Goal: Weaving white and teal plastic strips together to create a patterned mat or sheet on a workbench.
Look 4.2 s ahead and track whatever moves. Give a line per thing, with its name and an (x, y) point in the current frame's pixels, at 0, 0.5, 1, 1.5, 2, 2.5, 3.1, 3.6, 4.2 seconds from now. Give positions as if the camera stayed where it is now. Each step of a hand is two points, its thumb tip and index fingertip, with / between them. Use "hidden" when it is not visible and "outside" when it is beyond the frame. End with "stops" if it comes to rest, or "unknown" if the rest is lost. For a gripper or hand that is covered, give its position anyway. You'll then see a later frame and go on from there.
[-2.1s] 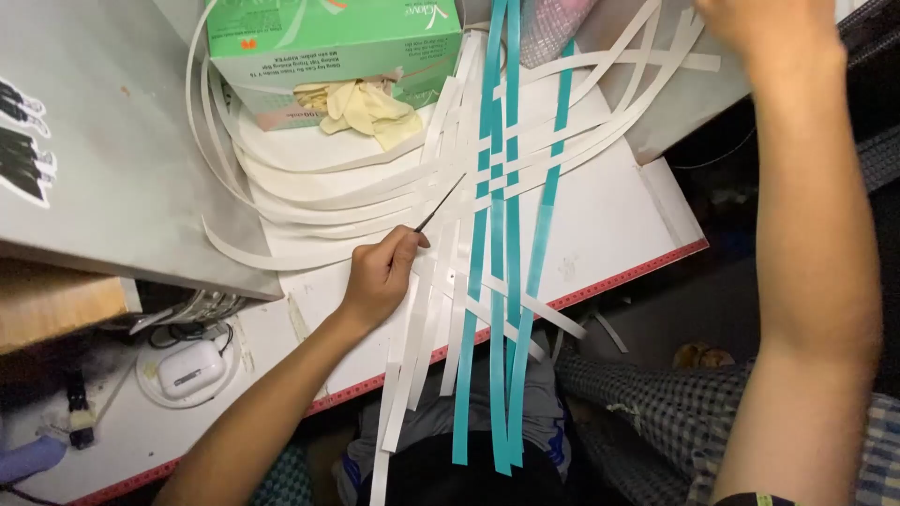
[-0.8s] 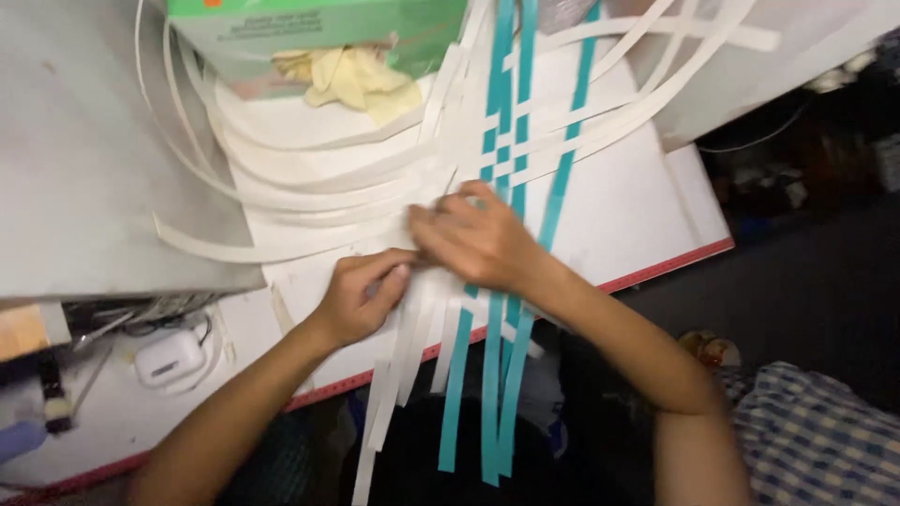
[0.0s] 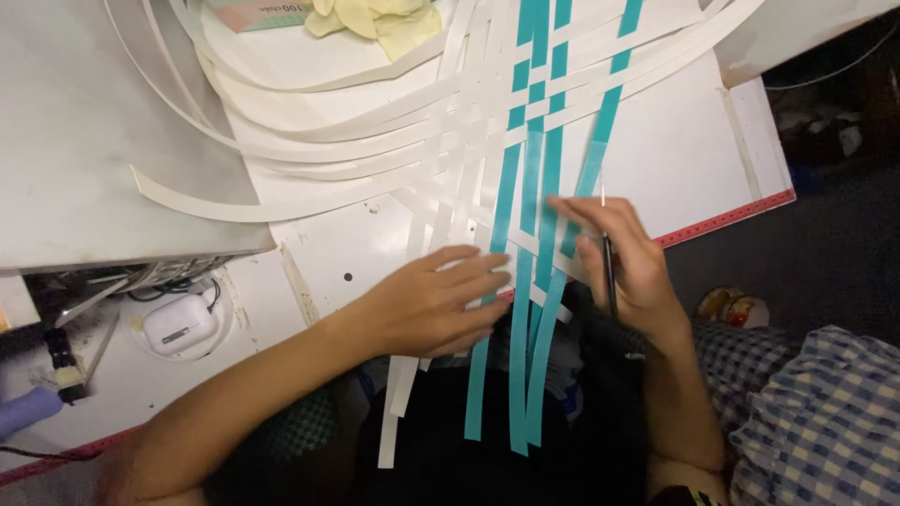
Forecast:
thin black pointed tool: (607, 267) (608, 287) (591, 286) (581, 277) (586, 203) (586, 229) (507, 236) (511, 209) (586, 255)
left hand: (492, 324)/(506, 306) (490, 329)/(510, 328) stops
right hand: (573, 239)/(563, 196) (539, 272)/(529, 291) (526, 275)/(524, 292) (516, 261)/(521, 278) (532, 205)/(536, 218) (525, 215)/(524, 207) (450, 208)/(440, 215) (455, 198)/(454, 219) (517, 256)/(525, 280)

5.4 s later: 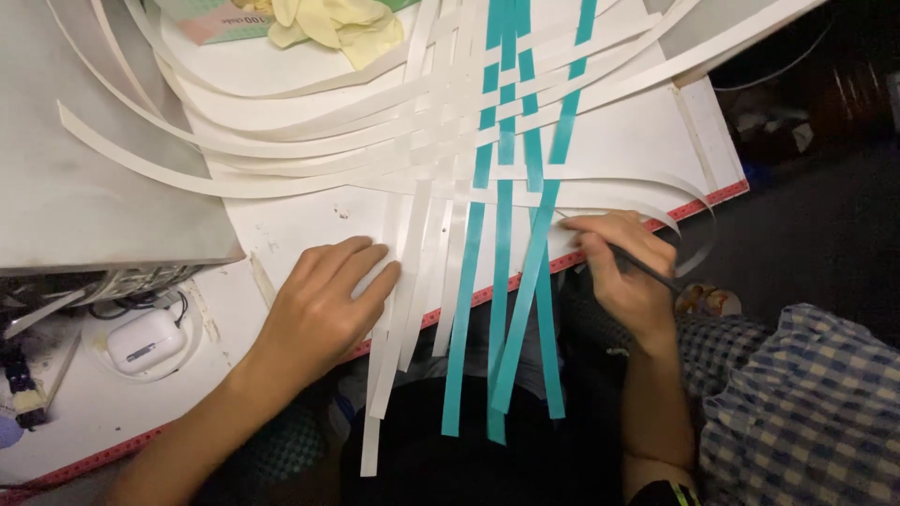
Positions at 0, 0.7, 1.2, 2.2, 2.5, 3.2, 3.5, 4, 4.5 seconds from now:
thin black pointed tool: (626, 256) (645, 276) (601, 287) (577, 249) (567, 257) (571, 242) (571, 242) (553, 274) (553, 272)
woven white and teal plastic strips: (467, 148) (480, 146) (472, 145) (470, 140) (468, 144) (469, 139) (465, 138) (449, 156) (449, 160)
left hand: (381, 281)/(402, 266) (531, 276)/(546, 256) (495, 267)/(519, 247) (499, 279)/(523, 248) (500, 279)/(522, 246) (496, 270)/(518, 238) (489, 270)/(513, 236) (451, 295)/(477, 267) (439, 262)/(447, 228)
right hand: (575, 232)/(558, 226) (602, 244)/(582, 230) (558, 255)/(540, 245) (560, 202)/(556, 172) (540, 226)/(540, 189) (543, 213)/(539, 179) (539, 217)/(534, 181) (521, 253)/(509, 220) (518, 244)/(505, 216)

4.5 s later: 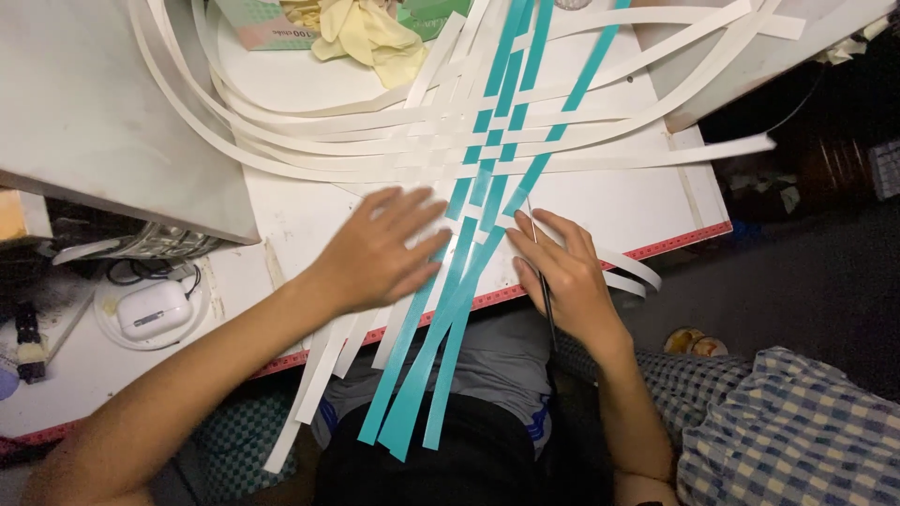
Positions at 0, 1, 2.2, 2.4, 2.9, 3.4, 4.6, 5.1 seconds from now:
thin black pointed tool: (544, 288) (545, 293) (568, 278) (566, 296) (595, 218) (567, 282) (590, 246) (566, 292)
woven white and teal plastic strips: (457, 174) (466, 169) (479, 170) (478, 170) (481, 170) (481, 172) (481, 182) (480, 184)
left hand: (438, 267)/(449, 237) (455, 233)/(461, 199) (464, 223)/(465, 182) (464, 222)/(461, 177) (464, 224)/(456, 173) (465, 223)/(451, 177) (464, 220)/(468, 174) (464, 221)/(458, 166)
right hand: (514, 259)/(504, 231) (519, 259)/(511, 240) (539, 242)/(542, 210) (538, 257)/(537, 229) (577, 182)/(576, 150) (537, 251)/(545, 215) (567, 202)/(574, 164) (545, 249)/(550, 209)

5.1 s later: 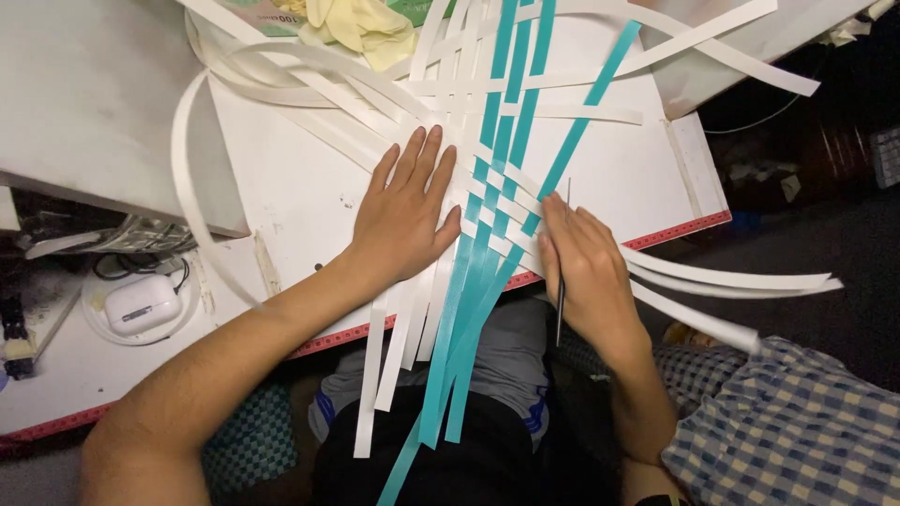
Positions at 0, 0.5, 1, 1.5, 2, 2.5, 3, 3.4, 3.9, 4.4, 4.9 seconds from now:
thin black pointed tool: (561, 281) (539, 267) (550, 241) (544, 238) (521, 250) (516, 245) (517, 242) (516, 241) (564, 213) (551, 220) (584, 285)
woven white and teal plastic strips: (474, 171) (471, 179) (472, 178) (472, 177) (476, 177) (460, 177) (457, 171) (456, 166) (460, 163) stops
left hand: (457, 210)/(451, 154) (458, 209)/(450, 155) (460, 210)/(451, 153) (462, 206)/(457, 154) (480, 198)/(475, 152) (400, 137)/(434, 125) (396, 230)/(417, 199) (438, 203)/(431, 179) (480, 224)/(486, 178) stops
right hand: (540, 237)/(544, 197) (504, 241)/(512, 195) (504, 218)/(521, 172) (497, 210)/(513, 160) (484, 215)/(496, 167) (478, 213)/(491, 166) (478, 213)/(487, 168) (479, 213)/(484, 168) (524, 186)/(503, 151) (527, 182)/(544, 139) (563, 247)/(580, 209)

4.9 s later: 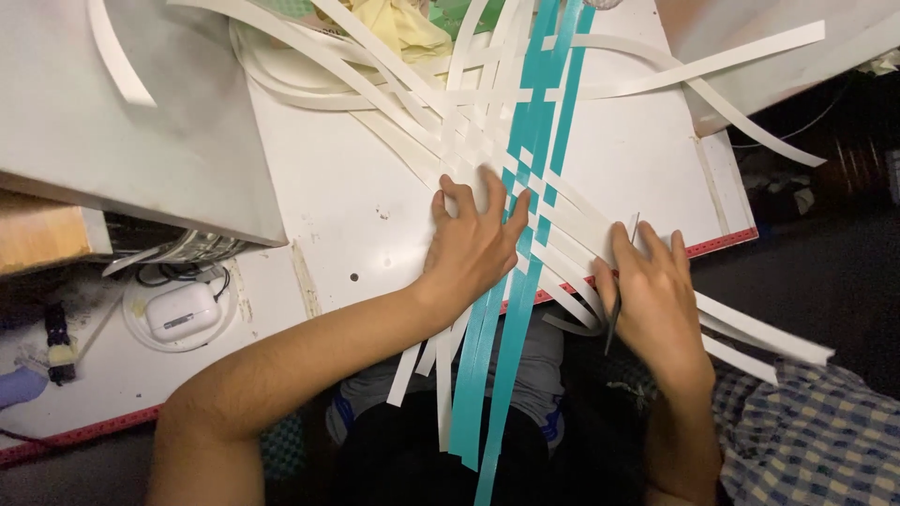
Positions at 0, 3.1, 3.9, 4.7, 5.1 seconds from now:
thin black pointed tool: (617, 302) (751, 19) (604, 253) (577, 248) (540, 209)
right hand: (596, 264)/(614, 227) outside (583, 216)/(603, 178) (544, 209)/(562, 173) (513, 168)/(513, 133)

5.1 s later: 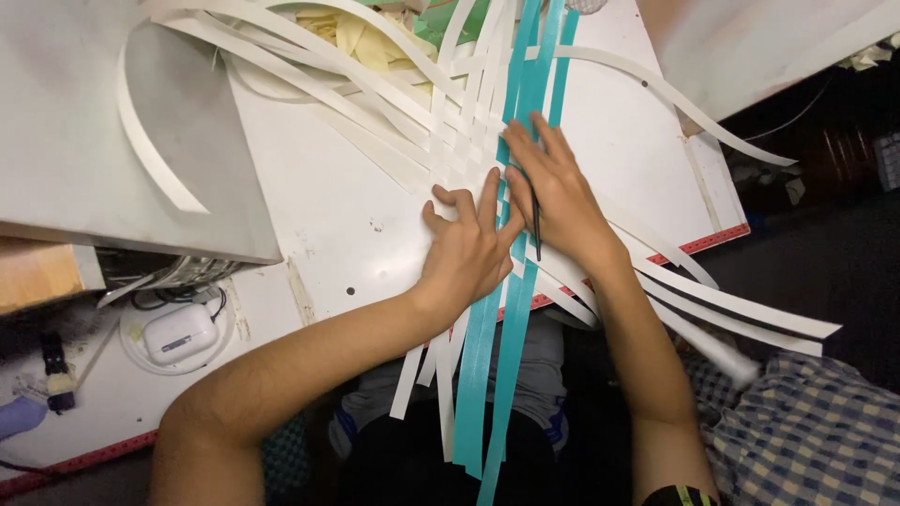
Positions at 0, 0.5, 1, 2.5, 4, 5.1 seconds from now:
thin black pointed tool: (534, 211) (535, 215) (577, 146) (533, 206) (541, 219) (531, 211)
right hand: (506, 171)/(505, 137) (506, 178)/(497, 146) (561, 106)/(549, 77) (535, 172)/(530, 126) (534, 182)/(542, 140) (534, 188)/(505, 136)

